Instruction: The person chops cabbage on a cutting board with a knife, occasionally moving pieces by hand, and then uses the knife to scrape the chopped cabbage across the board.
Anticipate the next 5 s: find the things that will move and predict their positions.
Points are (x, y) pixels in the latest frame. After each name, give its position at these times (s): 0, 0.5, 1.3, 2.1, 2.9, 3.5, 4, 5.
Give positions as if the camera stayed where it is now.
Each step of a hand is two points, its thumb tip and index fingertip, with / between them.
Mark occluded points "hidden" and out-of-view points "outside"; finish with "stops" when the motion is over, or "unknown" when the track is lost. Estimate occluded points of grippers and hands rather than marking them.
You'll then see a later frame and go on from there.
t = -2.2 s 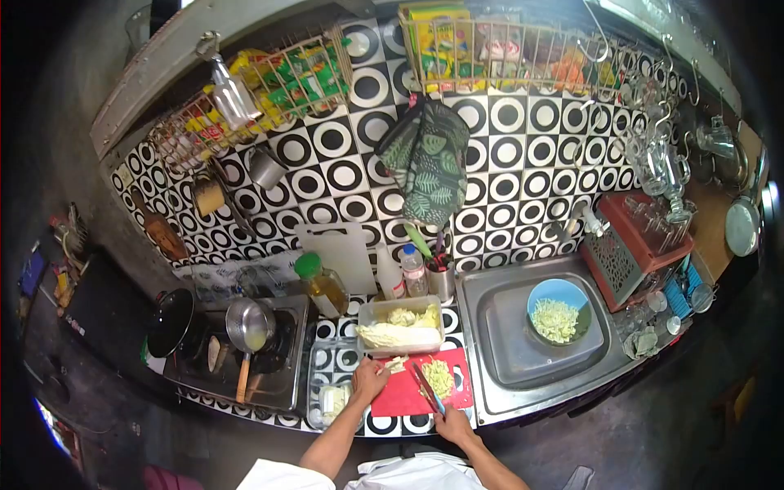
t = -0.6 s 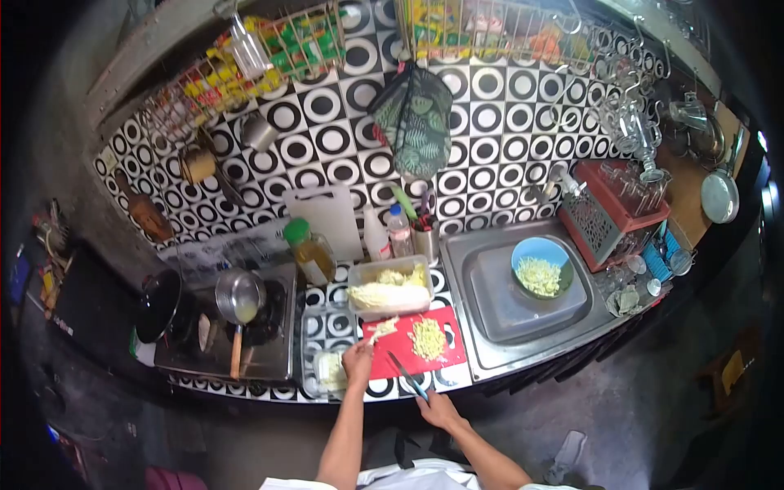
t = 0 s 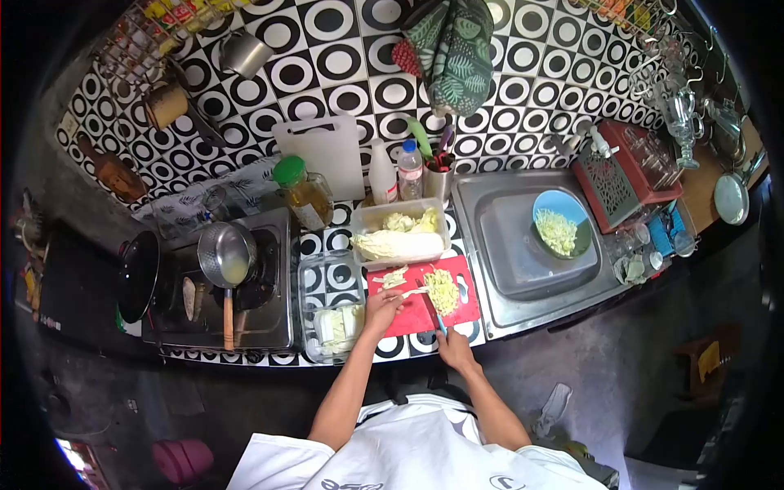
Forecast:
thin cabbage strip: (413, 292) (411, 306) (416, 311) stops
left hand: (401, 298)/(403, 294) (406, 320)/(403, 308) (417, 310)/(416, 310) stops
right hand: (438, 332)/(445, 336) (432, 335)/(442, 343) (431, 338)/(438, 343) (429, 344)/(437, 350) (427, 344)/(435, 350) (428, 336)/(436, 342) (424, 339)/(432, 345) (431, 346)/(439, 352)

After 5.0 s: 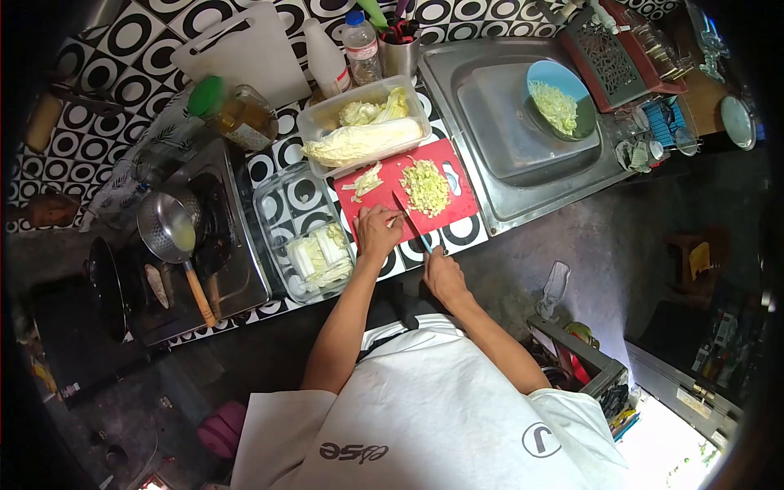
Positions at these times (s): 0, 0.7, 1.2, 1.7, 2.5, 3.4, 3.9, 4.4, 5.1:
knife with blue handle: (412, 224) (425, 238) (416, 229) (419, 232) (416, 229) stops
right hand: (427, 255)/(437, 259) (441, 270)/(450, 273) (433, 261)/(443, 264) (436, 262)/(445, 265) (432, 261)/(442, 263) (434, 262)/(443, 266) (430, 258)/(440, 264) stops

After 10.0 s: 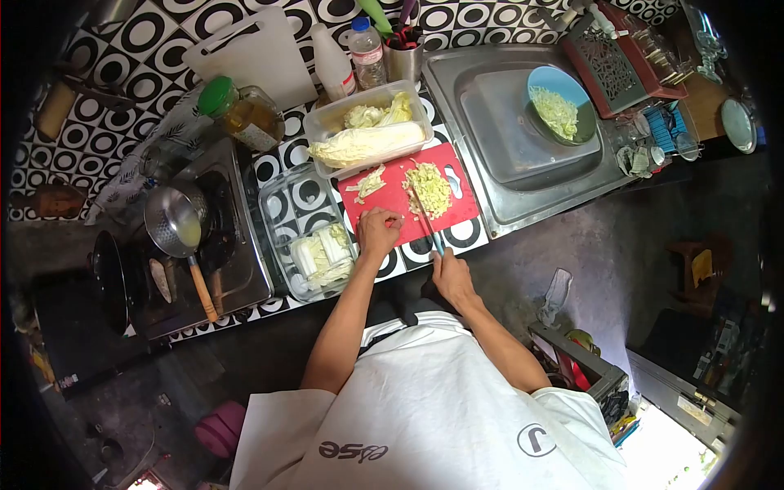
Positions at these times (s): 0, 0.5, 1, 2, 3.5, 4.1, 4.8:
knife with blue handle: (426, 220) (421, 232) (421, 227) (426, 220) (412, 220) (410, 223) (412, 230)
thin cabbage strip: hidden (366, 188) (366, 181) (395, 224) stops
left hand: (401, 221)/(397, 216) (368, 188)/(365, 178) (365, 183)/(361, 182) (391, 230)/(386, 217) (400, 226)/(400, 222) stops

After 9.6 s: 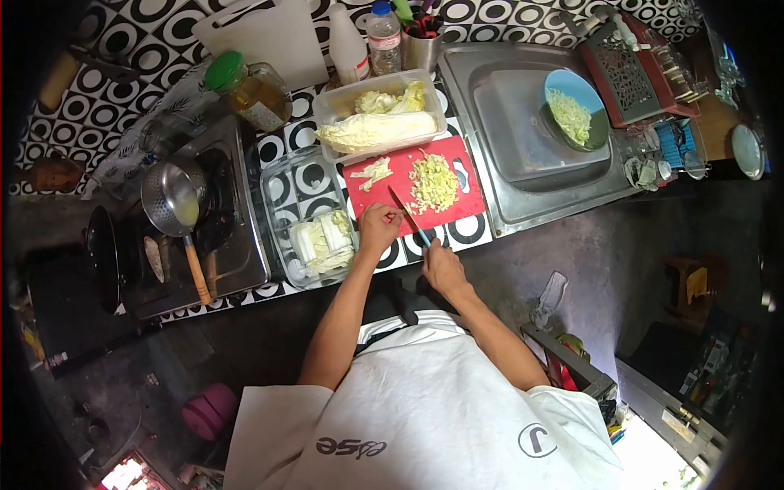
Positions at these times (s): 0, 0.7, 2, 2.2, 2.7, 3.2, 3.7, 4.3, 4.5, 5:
knife with blue handle: (409, 218) (409, 220) (411, 216) (409, 221) (409, 218) (406, 219) (418, 212) (446, 189) (450, 190) (482, 206)
left hand: (400, 218)/(399, 213) (396, 216)/(396, 211) (398, 213)/(396, 210) (397, 213)/(395, 210) (398, 216)/(397, 212) (395, 219)/(394, 215) (397, 210)/(395, 208) (416, 193)/(409, 177) (428, 201)/(435, 177) (419, 201)/(428, 172)
right hand: (426, 251)/(436, 252) (425, 255)/(434, 257) (427, 250)/(436, 252) (425, 257)/(434, 257) (428, 253)/(438, 254) (424, 255)/(433, 255) (434, 243)/(443, 246) (467, 217)/(471, 227) (468, 217)/(478, 223) (503, 233)/(509, 238)

